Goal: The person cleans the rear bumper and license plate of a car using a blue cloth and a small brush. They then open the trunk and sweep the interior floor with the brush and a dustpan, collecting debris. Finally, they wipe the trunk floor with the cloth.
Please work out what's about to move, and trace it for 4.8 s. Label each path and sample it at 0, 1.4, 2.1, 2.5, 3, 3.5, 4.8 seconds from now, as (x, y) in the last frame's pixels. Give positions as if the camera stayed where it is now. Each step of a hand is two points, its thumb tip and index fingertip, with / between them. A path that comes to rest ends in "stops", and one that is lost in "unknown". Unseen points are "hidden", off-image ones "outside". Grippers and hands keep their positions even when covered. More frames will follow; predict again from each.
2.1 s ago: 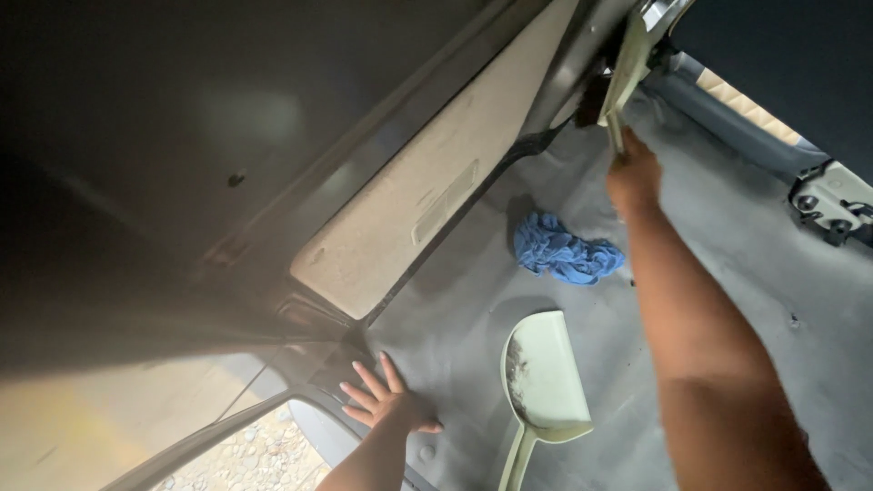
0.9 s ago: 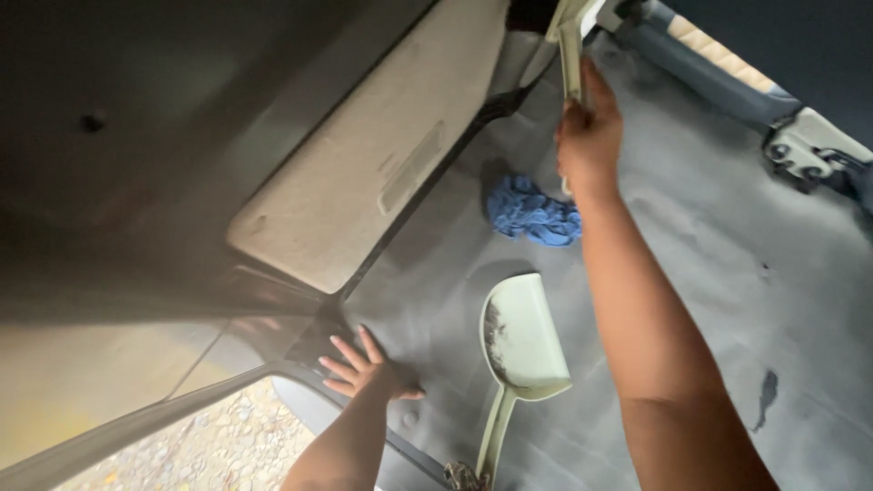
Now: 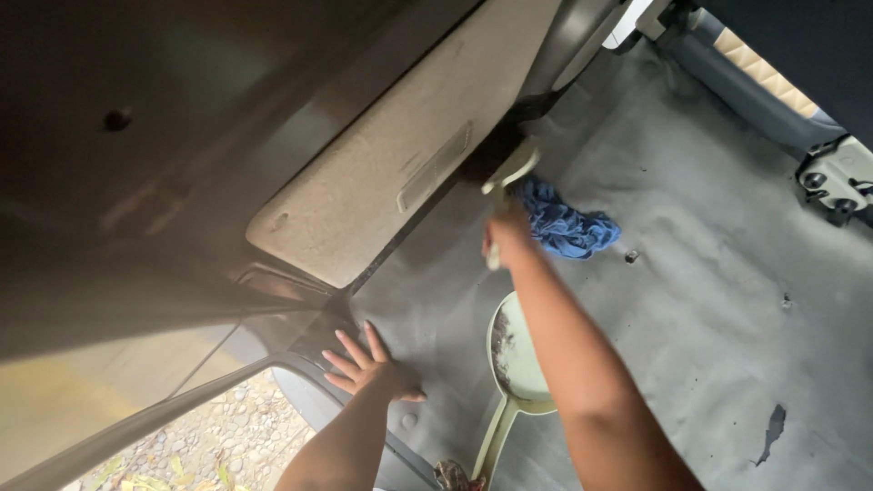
pale green hand brush: (502, 177) (519, 158) (576, 137) (484, 174) (510, 171) (461, 265) (438, 269)
right hand: (491, 230)/(485, 222) (541, 185)/(540, 176) (588, 168)/(591, 169) (482, 216)/(484, 214) (520, 214)/(513, 212) (492, 331)/(495, 300) (453, 334)/(456, 305)

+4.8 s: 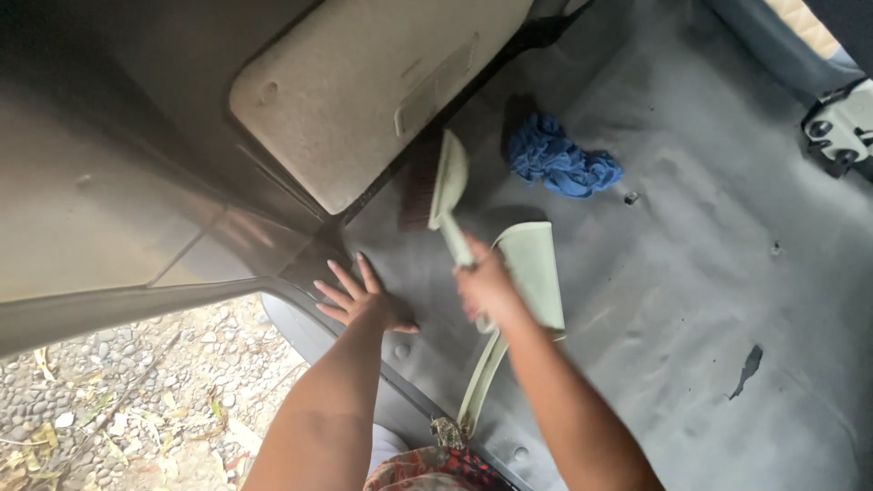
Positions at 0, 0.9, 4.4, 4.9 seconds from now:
pale green hand brush: (443, 202) (437, 242) (402, 298) (401, 303)
left hand: (424, 333)/(361, 260) (347, 321)/(353, 304) unknown
right hand: (457, 268)/(460, 241) (449, 314)/(453, 277) (457, 389)/(447, 343) (463, 394)/(446, 345)

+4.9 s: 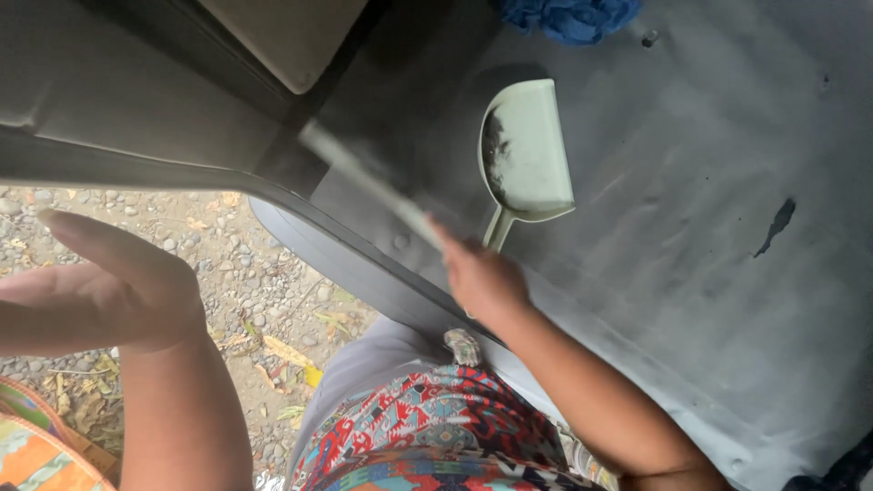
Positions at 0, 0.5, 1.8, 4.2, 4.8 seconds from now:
pale green hand brush: (375, 184) (446, 206) (496, 303) (707, 118) (549, 228)
pale green dustpan: (524, 157) (524, 157) (467, 130) (386, 133) (426, 77)
blue cloth: (569, 16) (569, 16) hidden (689, 158) (568, 299)
right hand: (454, 272)/(430, 224) (501, 307)/(487, 260) (531, 375)/(538, 360) (662, 202)/(682, 192) (518, 307)/(563, 286)

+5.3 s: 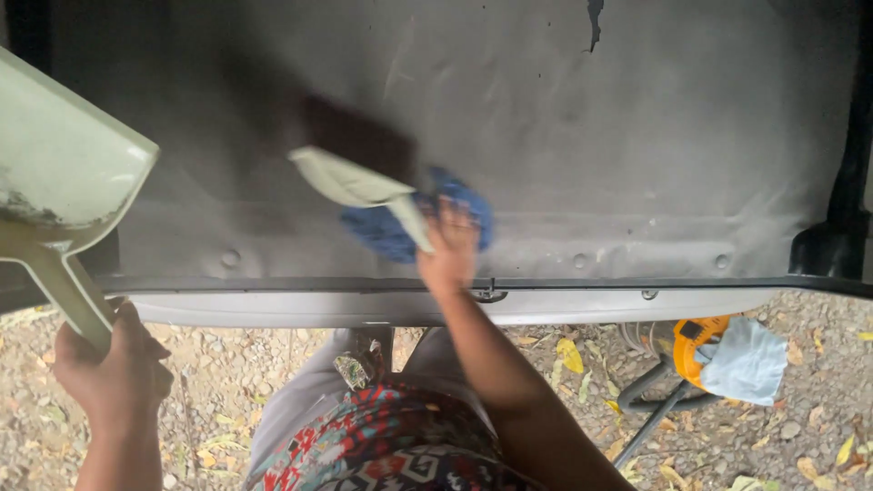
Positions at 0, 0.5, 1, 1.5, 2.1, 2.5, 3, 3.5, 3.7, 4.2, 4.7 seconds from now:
pale green hand brush: (371, 180) (803, 210) (445, 262) (688, 134) (575, 200) (429, 323) (745, 267) (573, 275) (550, 268) (804, 319) (720, 198)
pale green dustpan: (55, 177) (263, 267) (322, 328) (335, 337) (320, 338) (247, 348) (202, 338) (224, 304) (251, 277) (236, 286) (221, 300)
blue cloth: (416, 221) (736, 239) (523, 235) (712, 188) (647, 230) (502, 266) (706, 310) (515, 313) (493, 338) (726, 296) (602, 216)
left hand: (124, 307)/(121, 308) (328, 363)/(330, 367) (401, 409)/(384, 404) (400, 413)/(387, 410) (401, 417)/(384, 417) (341, 440)/(331, 437) (284, 449)/(269, 444) (298, 426)/(282, 421) (313, 393)/(299, 386) (305, 400)/(293, 396) (293, 416)/(280, 410)
right hand: (424, 239)/(426, 207) (734, 260)/(766, 251) (501, 285)/(491, 248) (692, 209)/(721, 188) (606, 253)/(624, 217) (507, 300)/(471, 285) (708, 339)/(737, 321) (496, 315)/(503, 309) (492, 344)/(498, 335) (734, 305)/(766, 297) (648, 225)/(659, 215)

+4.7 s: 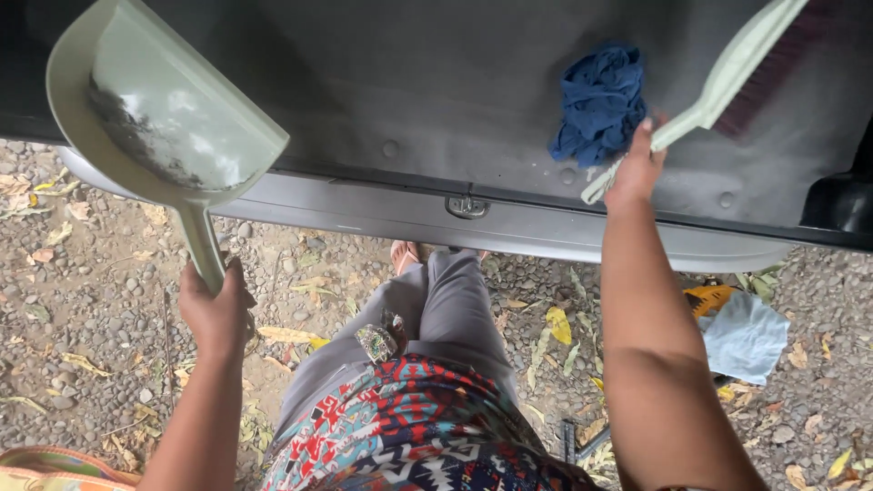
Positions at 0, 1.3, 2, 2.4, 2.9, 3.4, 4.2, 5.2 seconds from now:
pale green hand brush: (730, 82) (485, 260) (476, 261) (538, 247) (510, 246) (461, 252) (406, 246) (490, 189)
pale green dustpan: (161, 113) (179, 132) (151, 153) (129, 175) (144, 179) (132, 228) (114, 291) (230, 47)
left hand: (233, 263)/(221, 257) (239, 271)/(226, 269) (231, 291)/(206, 286) (220, 303)/(196, 301) (227, 312)/(206, 308) (215, 342)/(197, 343) (199, 391)/(187, 392) (331, 196)/(309, 188)
right hand: (645, 116)/(660, 112) (506, 312)/(500, 317) (531, 317)/(535, 301) (584, 289)/(598, 268) (561, 283)/(573, 264) (501, 296)/(508, 285) (452, 285)/(459, 272) (554, 304)/(561, 239)

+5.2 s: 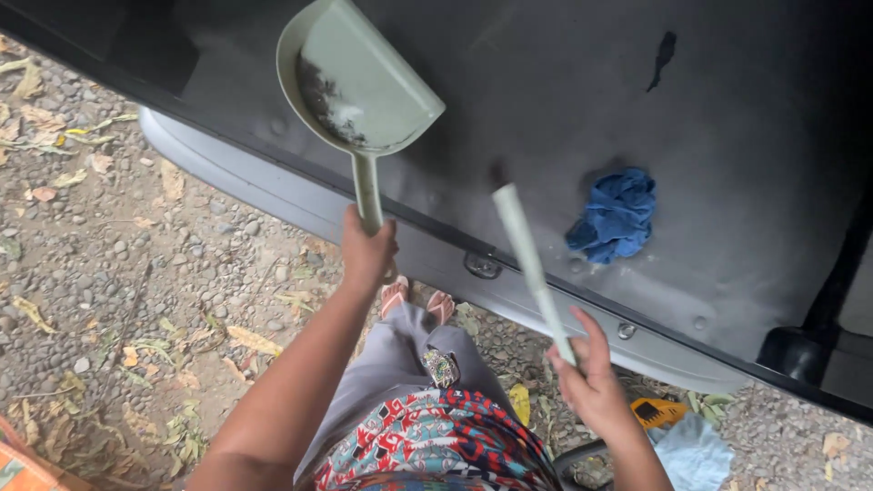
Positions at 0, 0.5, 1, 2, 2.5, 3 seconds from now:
pale green hand brush: (527, 252) (469, 184) (437, 171) (230, 219) (303, 220) (114, 172)
pale green dustpan: (355, 85) (518, 99) (501, 116) (490, 91) (528, 142) (521, 136)
left hand: (389, 220)/(370, 209) (506, 271)/(477, 239) (467, 260)/(454, 254) (212, 282)/(205, 280) (241, 250)/(246, 251) (79, 229)/(73, 247)
right hand: (559, 364)/(577, 309) (499, 229)/(483, 234) (465, 225)/(471, 247) (454, 188)/(443, 203) (478, 220)/(466, 233) (469, 222)/(463, 237)

